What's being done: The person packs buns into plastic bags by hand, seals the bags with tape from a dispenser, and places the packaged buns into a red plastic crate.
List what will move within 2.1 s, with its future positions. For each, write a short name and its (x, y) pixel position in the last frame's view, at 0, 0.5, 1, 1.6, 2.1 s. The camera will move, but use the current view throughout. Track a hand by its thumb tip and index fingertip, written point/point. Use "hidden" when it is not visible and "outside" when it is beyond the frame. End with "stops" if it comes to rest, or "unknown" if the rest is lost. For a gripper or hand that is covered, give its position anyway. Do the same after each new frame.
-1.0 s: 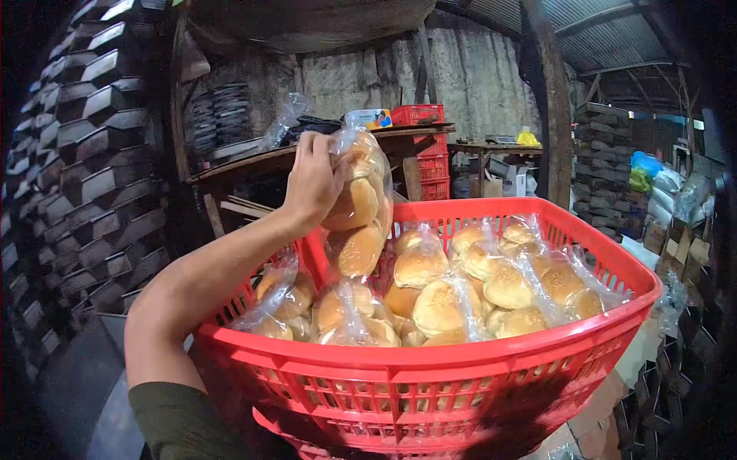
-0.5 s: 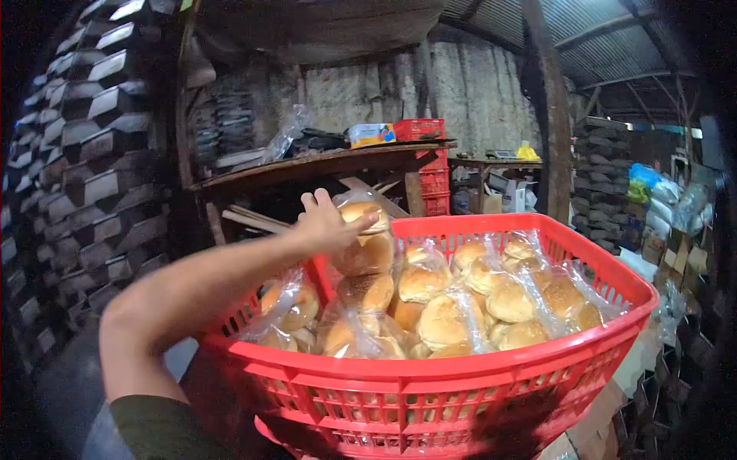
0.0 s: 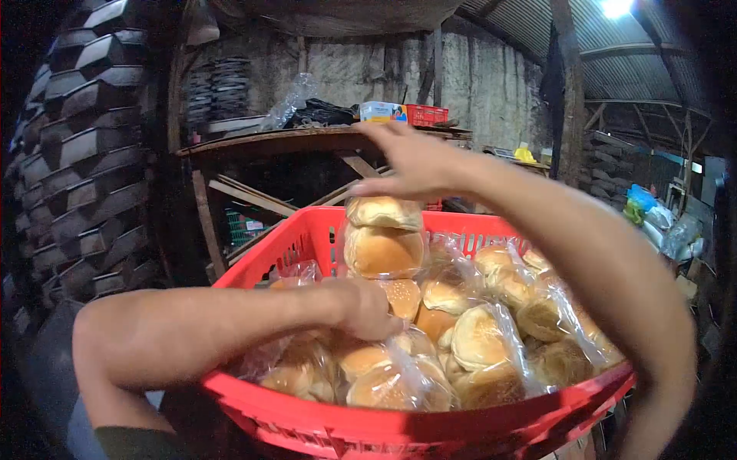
clear plastic bag of buns: (385, 251) (401, 204) (375, 223) (378, 269) hidden
left hand: (407, 321)/(371, 314) (397, 332)/(376, 331) (385, 339)/(365, 330) (373, 242)/(359, 288) unknown
right hand: (368, 197)/(378, 137) (387, 184)/(389, 176) (364, 269)/(365, 261) (500, 242)/(502, 228) unknown

